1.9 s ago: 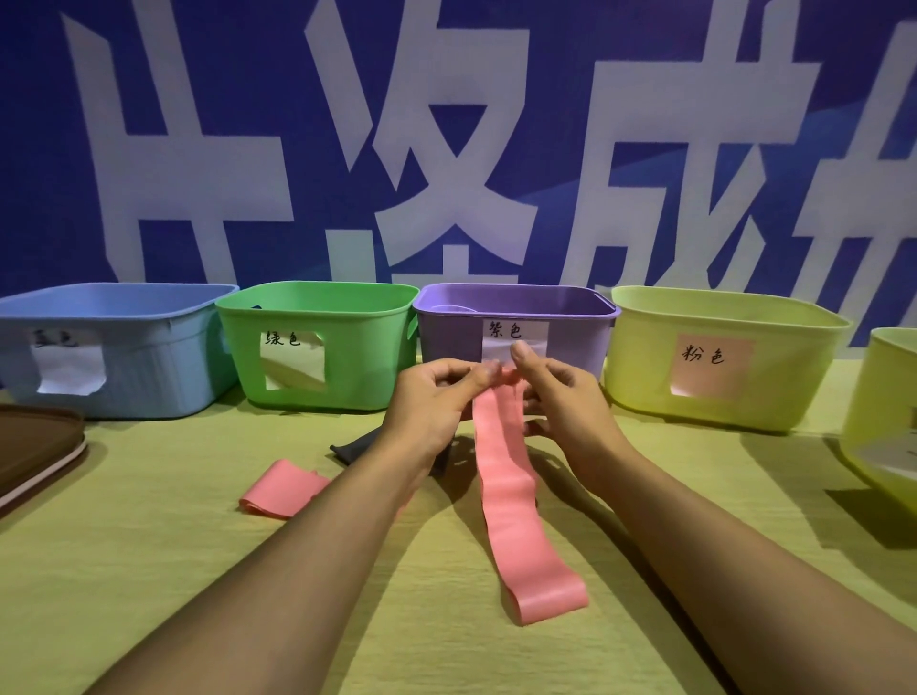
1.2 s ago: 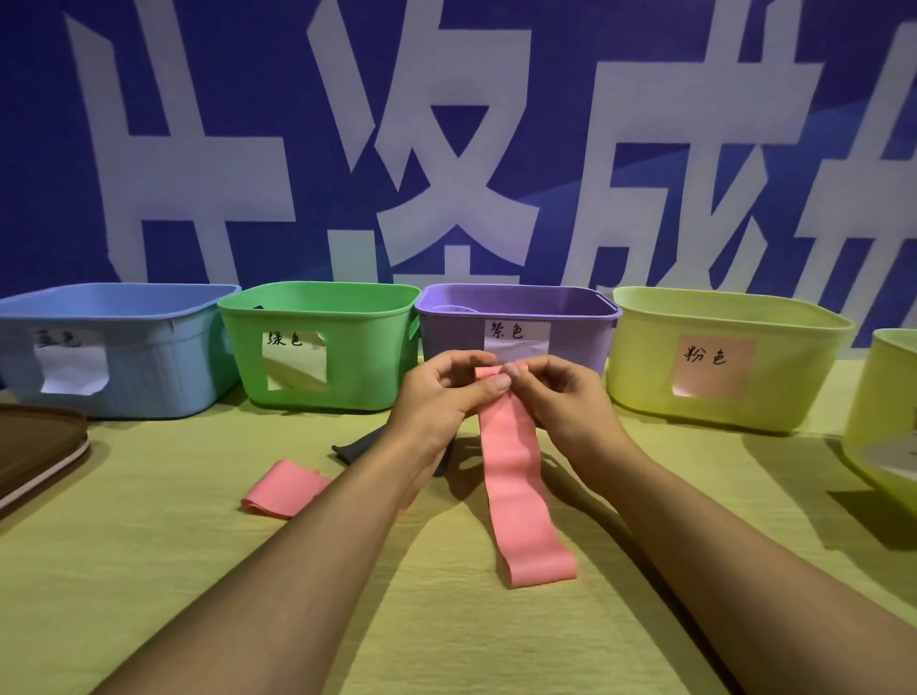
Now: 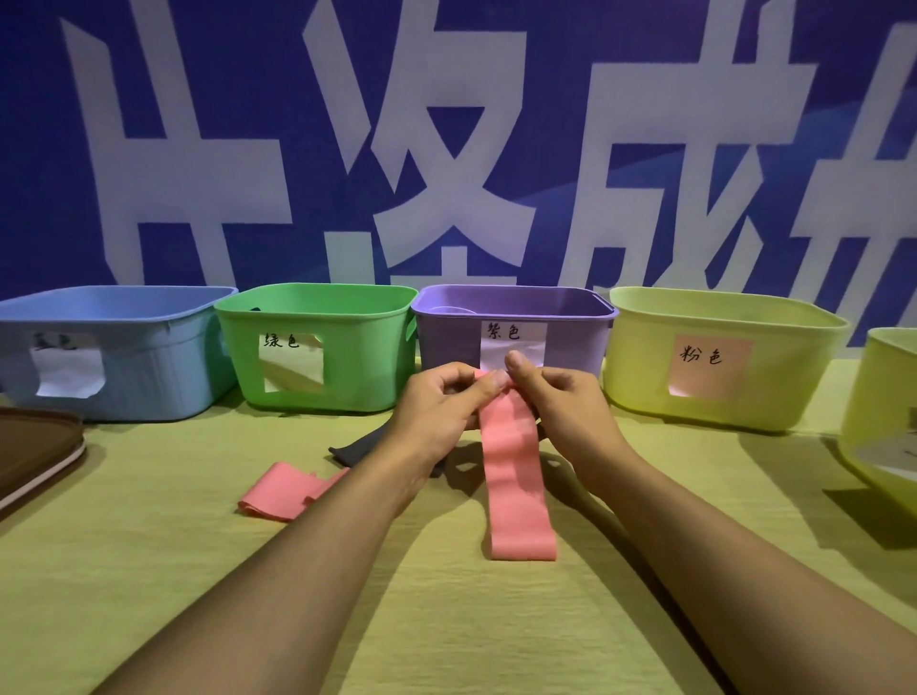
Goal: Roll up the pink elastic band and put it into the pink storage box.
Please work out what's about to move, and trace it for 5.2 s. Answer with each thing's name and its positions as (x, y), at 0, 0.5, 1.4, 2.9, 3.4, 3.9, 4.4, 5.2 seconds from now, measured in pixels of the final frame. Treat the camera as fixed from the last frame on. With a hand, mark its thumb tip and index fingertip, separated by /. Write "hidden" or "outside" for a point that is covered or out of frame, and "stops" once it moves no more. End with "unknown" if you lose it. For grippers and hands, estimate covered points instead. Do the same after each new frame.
pink elastic band: (512, 463) (496, 449) (506, 422) (498, 423) (500, 414) (512, 413) (493, 410) (505, 402)
left hand: (503, 378)/(501, 387) (490, 355)/(503, 376) (509, 374)/(512, 387) (496, 360)/(506, 386) (494, 376)/(497, 373) (502, 391)/(500, 373) (497, 343)/(505, 387) (504, 374)/(508, 384)
right hand: (510, 352)/(493, 387) (501, 366)/(495, 384) (512, 349)/(490, 390) (504, 365)/(497, 386) (506, 375)/(500, 369) (513, 359)/(503, 383) (501, 373)/(489, 374) (522, 343)/(499, 395)

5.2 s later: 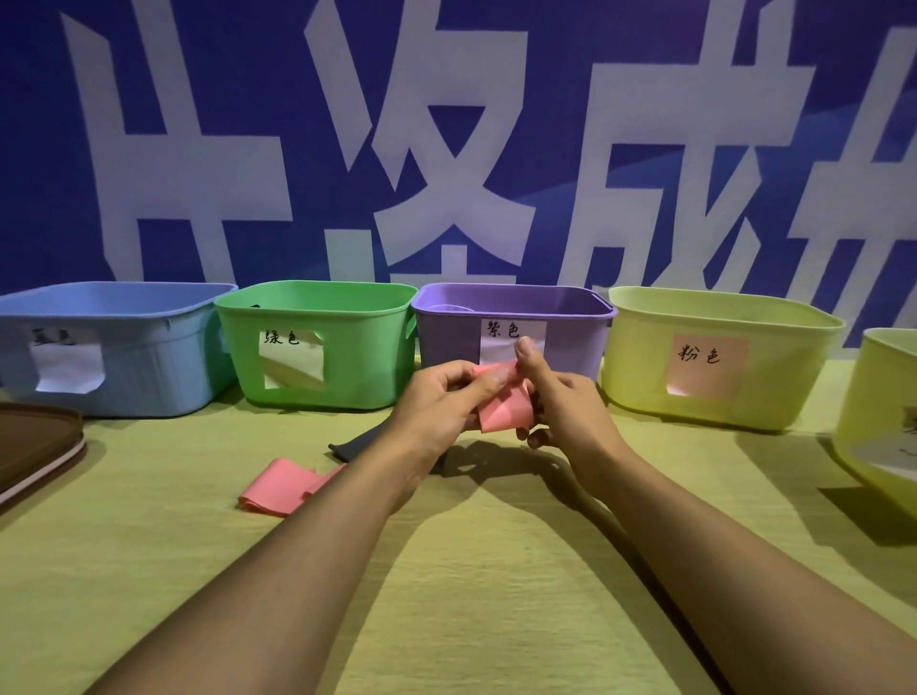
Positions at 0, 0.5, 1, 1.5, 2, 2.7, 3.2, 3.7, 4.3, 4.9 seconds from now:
pink elastic band: (504, 400) (503, 396) (488, 390) (498, 381) (487, 381) (494, 373) (501, 378) (527, 352) (655, 275) hidden
left hand: (504, 372)/(507, 382) (507, 390)/(507, 387) (483, 354)/(495, 384) (490, 364)/(499, 396) (499, 388)/(508, 399) (481, 349)/(498, 369) (496, 359)/(507, 371) (486, 354)/(492, 352) (486, 356)/(491, 355) (478, 363)/(484, 363)
right hand: (522, 341)/(498, 392) (510, 356)/(496, 391) (496, 378)/(493, 390) (498, 384)/(493, 379) (505, 364)/(497, 397) (482, 386)/(485, 365) (524, 352)/(483, 399) (524, 347)/(509, 377) (648, 278)/(674, 289) (623, 246)/(632, 259)

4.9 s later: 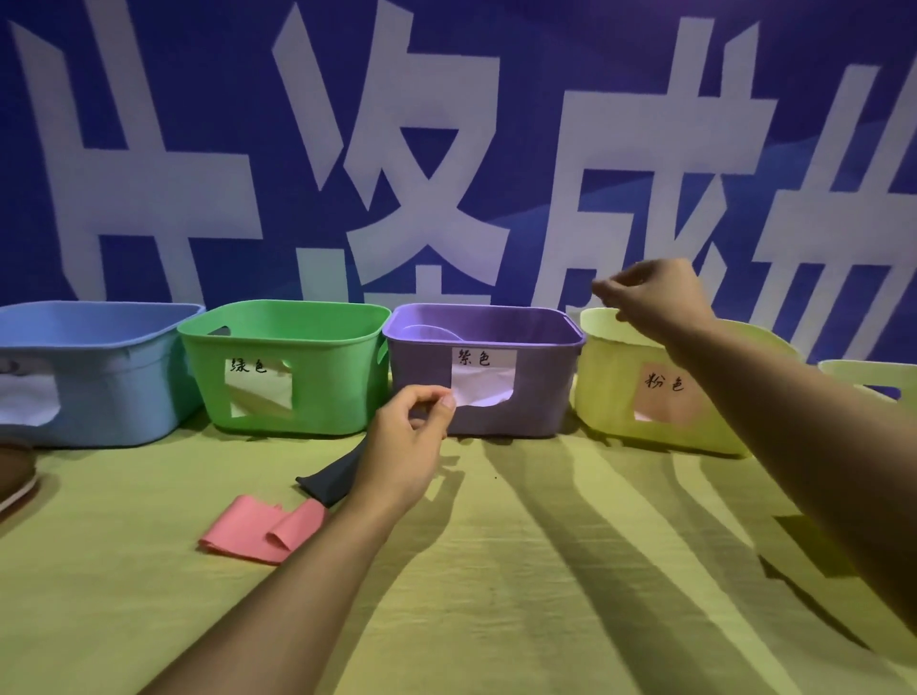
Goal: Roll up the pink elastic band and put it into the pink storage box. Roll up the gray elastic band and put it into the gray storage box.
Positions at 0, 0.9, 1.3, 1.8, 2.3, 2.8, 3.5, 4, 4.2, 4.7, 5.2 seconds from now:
gray elastic band: (337, 477) (392, 461) (391, 465) (421, 459) (467, 428) (485, 505) (506, 490) (472, 527) (464, 525) (459, 500) (450, 508)
left hand: (447, 395)/(453, 395) (386, 453)/(368, 442) (388, 451)/(392, 427) (409, 388)/(415, 388) (473, 430)/(488, 422) (500, 497)/(499, 500) (516, 565)/(533, 564) (495, 608)/(445, 594) (488, 600)/(428, 599) (463, 435)/(427, 440) (426, 385)/(424, 374)
right hand: (590, 278)/(600, 289) (405, 464)/(418, 440) (391, 478)/(399, 443) (430, 409)/(424, 393) (499, 285)/(495, 270) (498, 373)/(499, 361) (498, 321)/(499, 306) (478, 369)/(483, 360) (473, 372)/(477, 363) (468, 388)/(472, 367) (457, 397)/(453, 383)

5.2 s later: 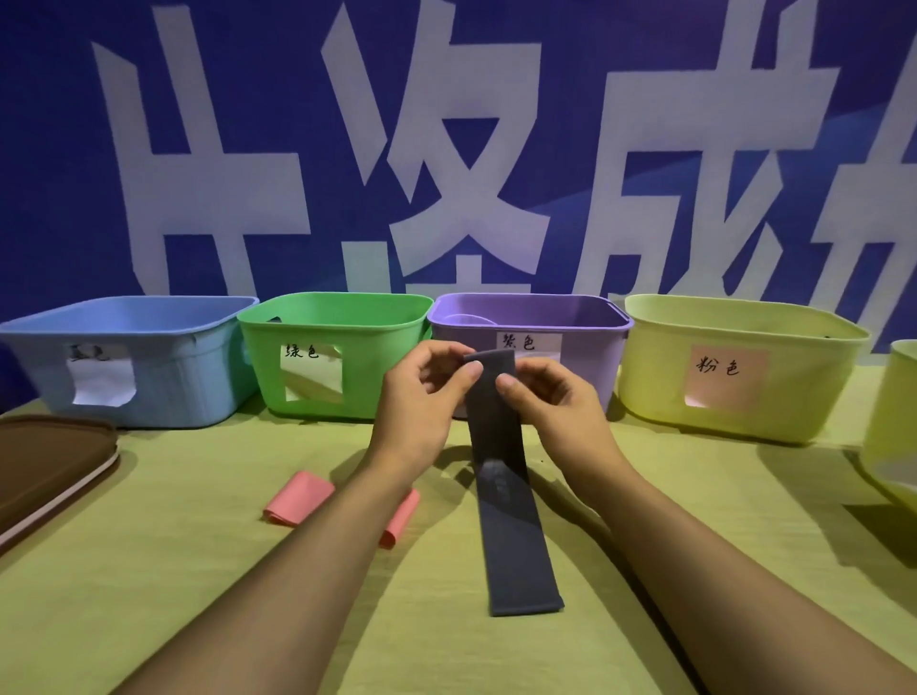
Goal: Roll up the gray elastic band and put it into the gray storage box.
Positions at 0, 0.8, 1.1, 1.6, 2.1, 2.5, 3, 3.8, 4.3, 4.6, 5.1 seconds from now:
left hand: (474, 367)/(472, 355) (493, 388)/(487, 363) (492, 364)/(491, 378) (490, 376)/(490, 372) (495, 388)/(489, 371) (495, 397)/(489, 372) (491, 371)/(498, 388) (508, 403)/(501, 388) (494, 387)/(495, 392) (495, 396)/(495, 380) (502, 401)/(494, 372)
right hand: (504, 378)/(500, 365) (512, 376)/(504, 364) (506, 379)/(498, 362) (505, 385)/(497, 361) (514, 364)/(500, 382) (509, 377)/(498, 376) (512, 380)/(502, 369) (513, 389)/(507, 366) (525, 378)/(508, 363) (518, 365)/(503, 393) (517, 372)/(502, 392)

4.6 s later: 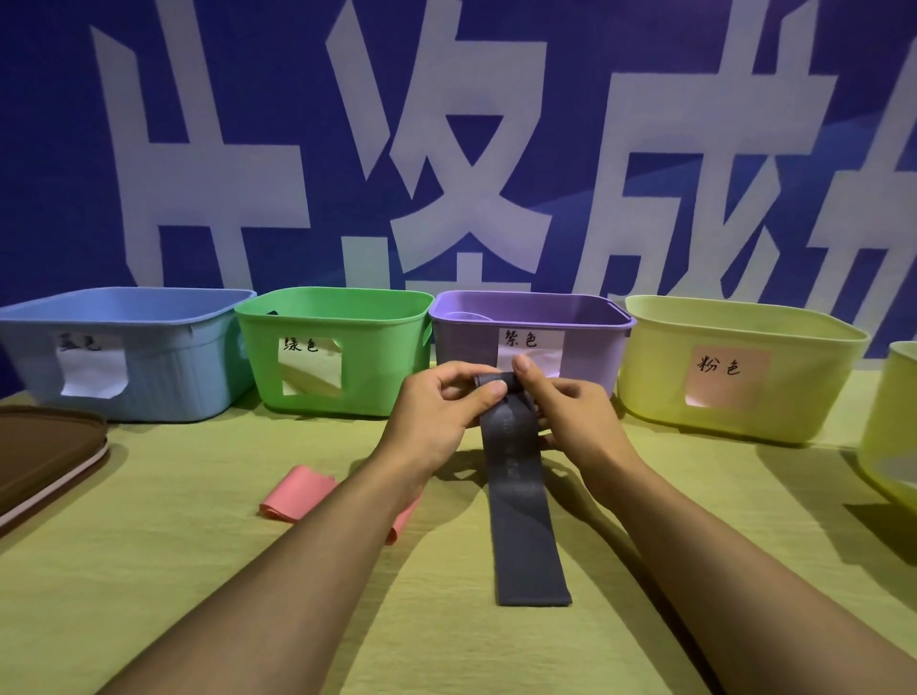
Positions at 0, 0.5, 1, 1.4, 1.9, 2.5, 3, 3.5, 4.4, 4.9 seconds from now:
gray elastic band: (516, 487) (518, 481) (513, 476) (510, 472) (518, 471) (505, 455) (501, 448) (497, 437) (511, 438) (508, 421)
left hand: (499, 391)/(499, 375) (506, 396)/(498, 367) (500, 357)/(511, 394) (495, 371)/(505, 391) (503, 406)/(509, 388) (498, 356)/(512, 394) (488, 355)/(501, 399) (473, 343)/(492, 380) (504, 403)/(511, 374) (494, 360)/(510, 398)
right hand: (523, 359)/(507, 388) (522, 366)/(505, 387) (520, 381)/(505, 374) (518, 377)/(503, 370) (518, 366)/(510, 399) (512, 379)/(500, 382) (485, 398)/(493, 384) (499, 401)/(494, 405) (513, 372)/(502, 393) (514, 382)/(503, 371)

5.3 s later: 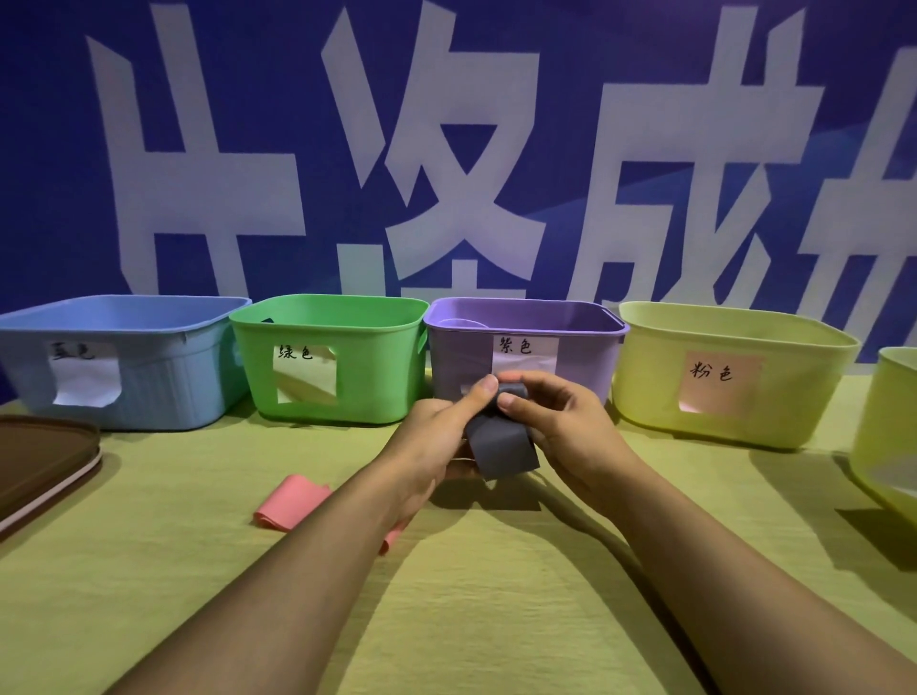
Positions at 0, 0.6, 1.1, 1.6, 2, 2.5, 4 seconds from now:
gray elastic band: (499, 433) (513, 428) (500, 415) (491, 419) (480, 400) (479, 395) (791, 299)
left hand: (496, 379)/(507, 415) (513, 410)/(524, 409) (491, 371)/(509, 407) (495, 399)/(501, 416) (497, 419)/(493, 395) (497, 412)/(488, 381) (713, 344)/(718, 305)
right hand: (501, 402)/(495, 379) (512, 373)/(502, 400) (507, 388)/(497, 393) (497, 415)/(492, 382) (505, 387)/(495, 402) (501, 387)/(489, 396) (784, 281)/(795, 268)

